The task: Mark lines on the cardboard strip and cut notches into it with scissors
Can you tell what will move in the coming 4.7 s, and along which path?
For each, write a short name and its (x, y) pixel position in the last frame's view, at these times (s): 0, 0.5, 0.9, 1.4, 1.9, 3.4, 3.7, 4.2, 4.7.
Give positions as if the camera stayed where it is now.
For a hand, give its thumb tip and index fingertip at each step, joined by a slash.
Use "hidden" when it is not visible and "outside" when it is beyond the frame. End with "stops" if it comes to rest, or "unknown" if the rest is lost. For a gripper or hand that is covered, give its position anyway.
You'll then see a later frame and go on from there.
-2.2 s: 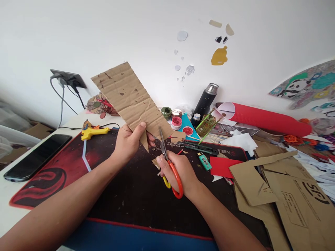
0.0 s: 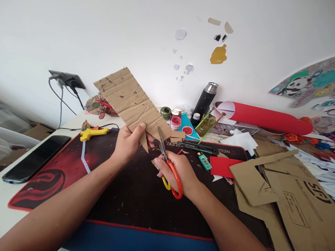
brown cardboard strip: (132, 105) (135, 107) (135, 107) (134, 107) (137, 108) (137, 108) (137, 108) (139, 109) (142, 113)
left hand: (147, 124)/(148, 137) (151, 127)/(151, 140) (150, 127)/(151, 141) (150, 127)/(150, 142) (151, 127)/(151, 143) (152, 129)/(152, 142) (153, 128)/(151, 142) (154, 129)/(152, 145) (157, 132)/(155, 146)
right hand: (153, 159)/(158, 165) (155, 157)/(160, 165) (159, 155)/(166, 168) (160, 156)/(165, 167) (154, 160)/(158, 164) (161, 156)/(163, 167) (160, 157)/(162, 166) (155, 159)/(158, 163) (158, 156)/(163, 166)

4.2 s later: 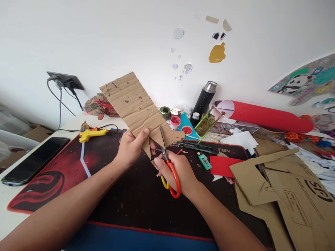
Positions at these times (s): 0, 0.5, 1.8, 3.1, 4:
brown cardboard strip: (137, 109) (140, 113) (140, 113) (150, 115) (162, 117)
scissors with red and yellow handles: (166, 159) (168, 159) (168, 159) (177, 147) (179, 148)
left hand: (153, 130)/(151, 145) (156, 132)/(154, 147) (156, 131)/(153, 145) (154, 128)/(145, 139) (162, 143)/(158, 139)
right hand: (154, 159)/(158, 163) (157, 157)/(162, 166) (159, 156)/(164, 166) (167, 144)/(168, 152) (168, 143)/(170, 152)

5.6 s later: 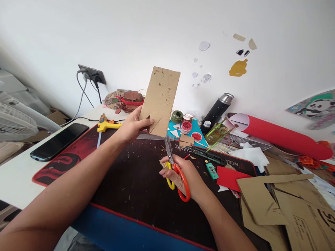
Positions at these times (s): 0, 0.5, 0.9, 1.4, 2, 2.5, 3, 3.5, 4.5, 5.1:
left hand: (155, 121)/(154, 107) (158, 122)/(155, 108) (159, 124)/(157, 110) (160, 124)/(158, 108) (159, 125)/(157, 109) (159, 124)/(157, 109) (161, 126)/(158, 110) (162, 128)/(158, 112) stops
right hand: (158, 170)/(161, 163) (162, 164)/(162, 164) (160, 165)/(162, 165) (160, 164)/(162, 165) (160, 164)/(163, 166) (160, 163)/(162, 166) (161, 162)/(163, 166) (164, 159)/(167, 168) (168, 158)/(173, 171) (159, 163)/(164, 167)

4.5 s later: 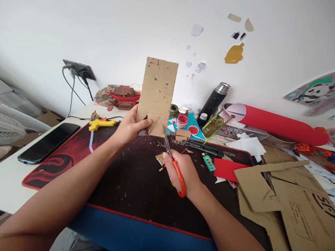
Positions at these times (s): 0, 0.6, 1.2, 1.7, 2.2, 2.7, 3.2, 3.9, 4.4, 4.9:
brown cardboard strip: (157, 97) (157, 95) (160, 100) (160, 100) (160, 100) (160, 100) (165, 104) stops
left hand: (155, 120)/(150, 107) (154, 122)/(150, 108) (157, 124)/(154, 109) (158, 124)/(154, 110) (158, 125)/(154, 109) (157, 124)/(153, 110) (161, 131)/(157, 113) stops
right hand: (163, 153)/(169, 166) (154, 159)/(160, 163) (162, 153)/(167, 166) (163, 153)/(166, 166) (163, 153)/(169, 166) (158, 156)/(163, 165) (158, 155)/(162, 163) (162, 153)/(167, 165) stops

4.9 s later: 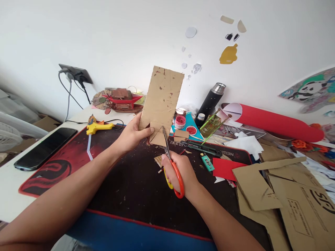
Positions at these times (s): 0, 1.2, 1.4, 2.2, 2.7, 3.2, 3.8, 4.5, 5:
brown cardboard strip: (161, 105) (165, 109) (165, 109) (165, 109) (165, 109) (165, 108) (165, 108) (169, 112) (169, 112)
left hand: (158, 130)/(154, 114) (161, 135)/(156, 121) (161, 134)/(156, 121) (162, 134)/(156, 121) (161, 134)/(156, 120) (161, 133)/(156, 122) (160, 133)/(155, 121) (165, 138)/(160, 125) (164, 137)/(159, 126)
right hand: (161, 155)/(165, 167) (156, 156)/(159, 163) (158, 155)/(163, 165) (163, 153)/(166, 166) (163, 154)/(167, 166) (164, 154)/(168, 166) (159, 155)/(164, 166) (161, 153)/(161, 163) (162, 154)/(161, 163)

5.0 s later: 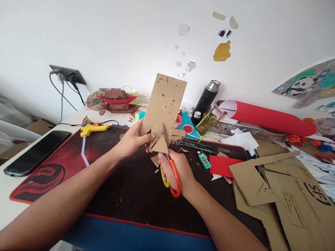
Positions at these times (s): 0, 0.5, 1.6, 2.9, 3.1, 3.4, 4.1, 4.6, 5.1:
brown cardboard strip: (163, 111) (164, 110) (128, 90) (141, 114) (140, 115) (117, 104) (121, 106) (134, 111) (143, 120)
scissors with red and yellow handles: (169, 157) (168, 156) (164, 158) (185, 146) (186, 146) (189, 143) (171, 148) (182, 141) (187, 140)
small cardboard triangle: hidden hidden hidden (172, 139) (172, 140) (177, 137) (158, 148) (142, 160) (142, 160)
left hand: (159, 137)/(154, 125) (159, 136)/(154, 126) (137, 114)/(129, 108) (152, 122)/(148, 110) (153, 123)/(149, 113) (133, 107)/(126, 102) (132, 107)/(128, 104) (147, 119)/(144, 108) (138, 112)/(139, 109)
right hand: (158, 153)/(157, 163) (159, 154)/(158, 163) (155, 157)/(155, 163) (173, 139)/(173, 144) (172, 139)/(176, 150) (176, 137)/(178, 148) (159, 149)/(164, 156) (177, 135)/(167, 142) (178, 135)/(175, 144)

